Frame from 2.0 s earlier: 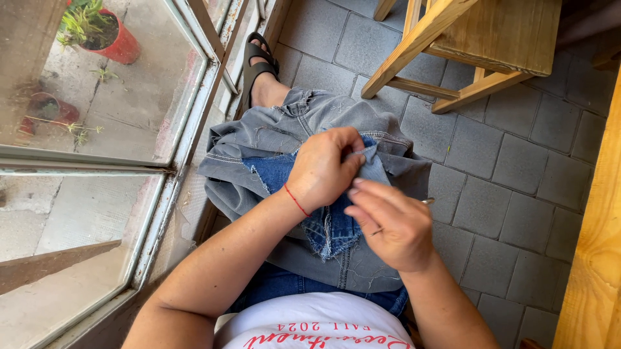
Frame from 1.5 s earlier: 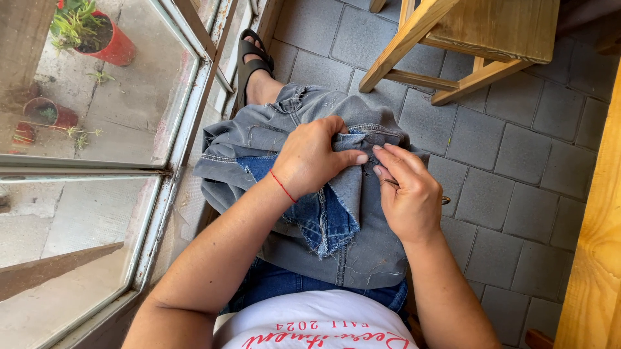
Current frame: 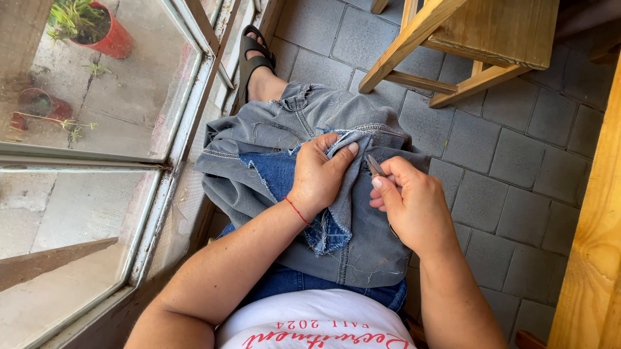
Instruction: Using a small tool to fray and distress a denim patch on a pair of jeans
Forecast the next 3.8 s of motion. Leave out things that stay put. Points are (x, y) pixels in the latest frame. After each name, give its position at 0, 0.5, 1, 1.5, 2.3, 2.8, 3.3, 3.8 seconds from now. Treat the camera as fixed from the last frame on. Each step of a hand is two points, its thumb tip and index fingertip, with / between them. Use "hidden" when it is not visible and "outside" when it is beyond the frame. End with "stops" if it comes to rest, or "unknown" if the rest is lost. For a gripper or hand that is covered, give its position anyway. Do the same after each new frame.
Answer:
small metal thread snips: (384, 184) (382, 182) (382, 181) (382, 182) (395, 167) (393, 163) (408, 151) (392, 165)
left hand: (357, 143)/(355, 151) (357, 145)/(353, 154) (357, 144)/(354, 152) (357, 144)/(354, 152) (365, 147)/(359, 146) (361, 146)/(358, 144) (345, 134)/(348, 155) (346, 146)/(351, 156)
right hand: (378, 179)/(375, 186) (375, 174)/(373, 178) (375, 175)/(374, 178) (375, 174)/(373, 179) (373, 157)/(378, 155) (371, 154)/(376, 156) (392, 143)/(402, 121) (385, 160)/(387, 163)

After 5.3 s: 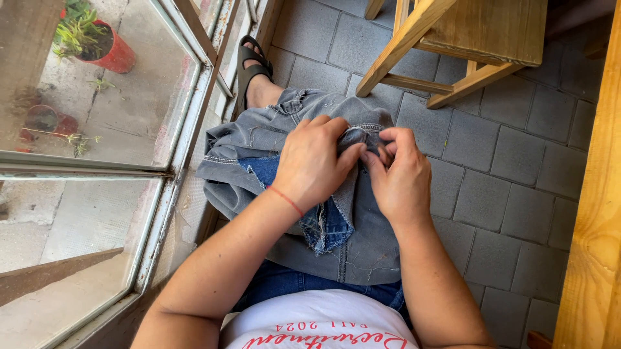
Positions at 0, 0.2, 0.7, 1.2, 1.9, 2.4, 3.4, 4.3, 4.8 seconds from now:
small metal thread snips: (391, 163) (393, 162) (467, 178) (397, 155) (400, 154) (412, 150) hidden (405, 176) (405, 176)
left hand: (357, 146)/(344, 141) (365, 135)/(357, 129) (356, 138)/(356, 142) (353, 142)/(356, 143) (356, 142)/(357, 144) (341, 140)/(345, 144) (357, 159)/(342, 156) (353, 161)/(350, 170) (353, 160)/(351, 169)
right hand: (364, 154)/(383, 137) (374, 157)/(378, 152) (438, 132)/(434, 116) (360, 145)/(369, 136) (374, 134)/(376, 136) (390, 134)/(386, 138) (378, 178)/(363, 171) (373, 161)/(374, 165) (374, 161)/(375, 166)

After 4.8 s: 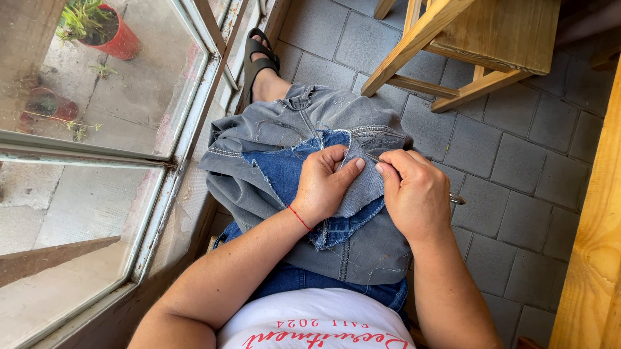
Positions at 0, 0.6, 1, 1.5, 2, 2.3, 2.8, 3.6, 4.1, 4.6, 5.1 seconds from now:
small metal thread snips: (412, 178) (422, 164) (396, 169) (412, 198) (462, 161) (408, 168) (410, 169) (412, 171) (411, 164) stops
left hand: (360, 160)/(358, 168) (366, 175)/(349, 191) (354, 192)/(365, 189) (338, 169)/(339, 168) (320, 112)/(332, 100) (377, 192)/(390, 131) (389, 264)/(406, 212) (396, 266)/(406, 223) stops
right hand: (382, 162)/(383, 166) (393, 150)/(391, 144) (365, 160)/(355, 156) (364, 207)/(384, 189) (430, 143)/(447, 121) (387, 153)/(393, 128) (422, 156)/(434, 113) (381, 167)/(383, 167) (381, 158)/(384, 158) stops

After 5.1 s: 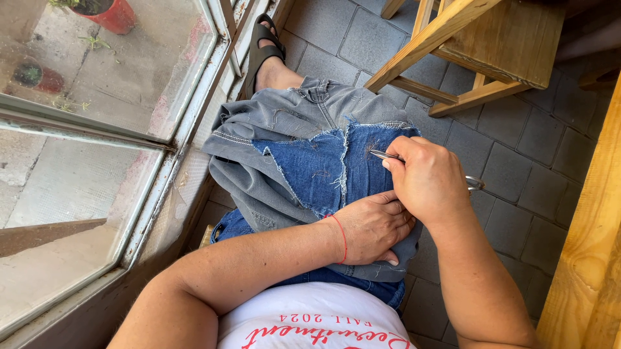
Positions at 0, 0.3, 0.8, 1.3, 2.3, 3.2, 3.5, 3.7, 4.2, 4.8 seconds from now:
small metal thread snips: (419, 166) (417, 166) (424, 166) (422, 165) (410, 162) (398, 158) (404, 156) (403, 161) (408, 155) (412, 179)
left hand: (395, 265)/(410, 221) (397, 266)/(412, 220) (396, 265)/(413, 219) (396, 265)/(411, 220) (398, 265)/(413, 219) (397, 264)/(410, 226) (397, 267)/(410, 227) (399, 267)/(410, 227) (398, 268)/(407, 230) (363, 282)/(406, 220)
right hand: (391, 161)/(393, 160) (389, 160)/(390, 159) (394, 160)/(397, 161) (392, 158)/(395, 160) (381, 158)/(385, 159) (379, 149)/(379, 154) (391, 148)/(388, 153) (395, 146)/(391, 151) (396, 141)/(394, 147) (393, 150)/(394, 145)

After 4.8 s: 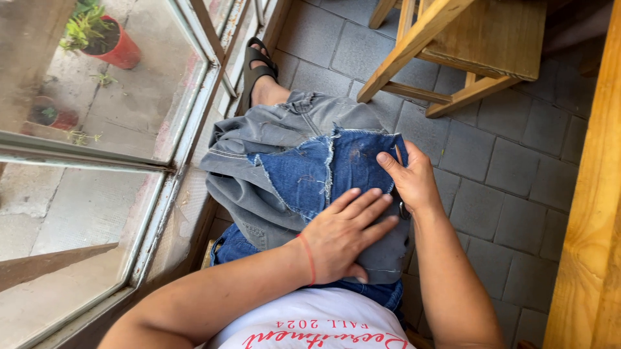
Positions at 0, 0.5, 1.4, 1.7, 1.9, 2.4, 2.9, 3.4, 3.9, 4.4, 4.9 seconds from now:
small metal thread snips: (401, 179) (432, 195) (417, 182) (425, 155) (397, 173) (406, 162) (418, 173) (415, 171) (418, 191) (401, 203) (402, 200)
left hand: (360, 285)/(397, 220) (395, 263)/(389, 264) (375, 211)/(386, 185) (373, 226)/(376, 219) (374, 200)/(370, 186) (363, 198)/(358, 140) (361, 201)/(355, 141) (361, 202)/(355, 141) (358, 179)/(352, 139) (378, 153)/(364, 159) (360, 129)/(361, 134)
right hand: (379, 153)/(381, 148) (409, 171)/(413, 176) (392, 162)/(393, 158) (396, 136)/(396, 141) (367, 165)/(373, 162) (385, 151)/(390, 147) (389, 165)/(377, 163) (389, 168)/(376, 169) (390, 179)/(381, 176) (379, 189)/(372, 183) (386, 189)/(382, 176)

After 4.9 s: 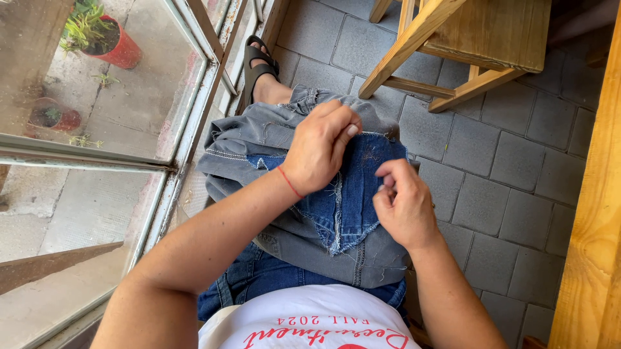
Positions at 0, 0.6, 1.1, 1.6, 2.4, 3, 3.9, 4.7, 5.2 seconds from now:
small metal thread snips: (402, 197) (415, 176) (411, 179) (410, 180) (408, 178) (396, 177) (440, 184) (413, 175) (408, 174)
left hand: (358, 125)/(359, 130) (368, 213)/(385, 174) (366, 215)/(384, 181) (366, 215)/(383, 183) (366, 215)/(384, 183) (364, 215)/(381, 185) (371, 207)/(378, 174) (372, 187)/(368, 132) (371, 187)/(368, 132)
right hand: (386, 186)/(381, 173) (388, 170)/(385, 165) (385, 176)/(384, 172) (383, 176)/(384, 173) (384, 174)/(383, 174) (370, 170)/(374, 176) (408, 165)/(395, 152) (381, 168)/(383, 167) (378, 165)/(380, 166)

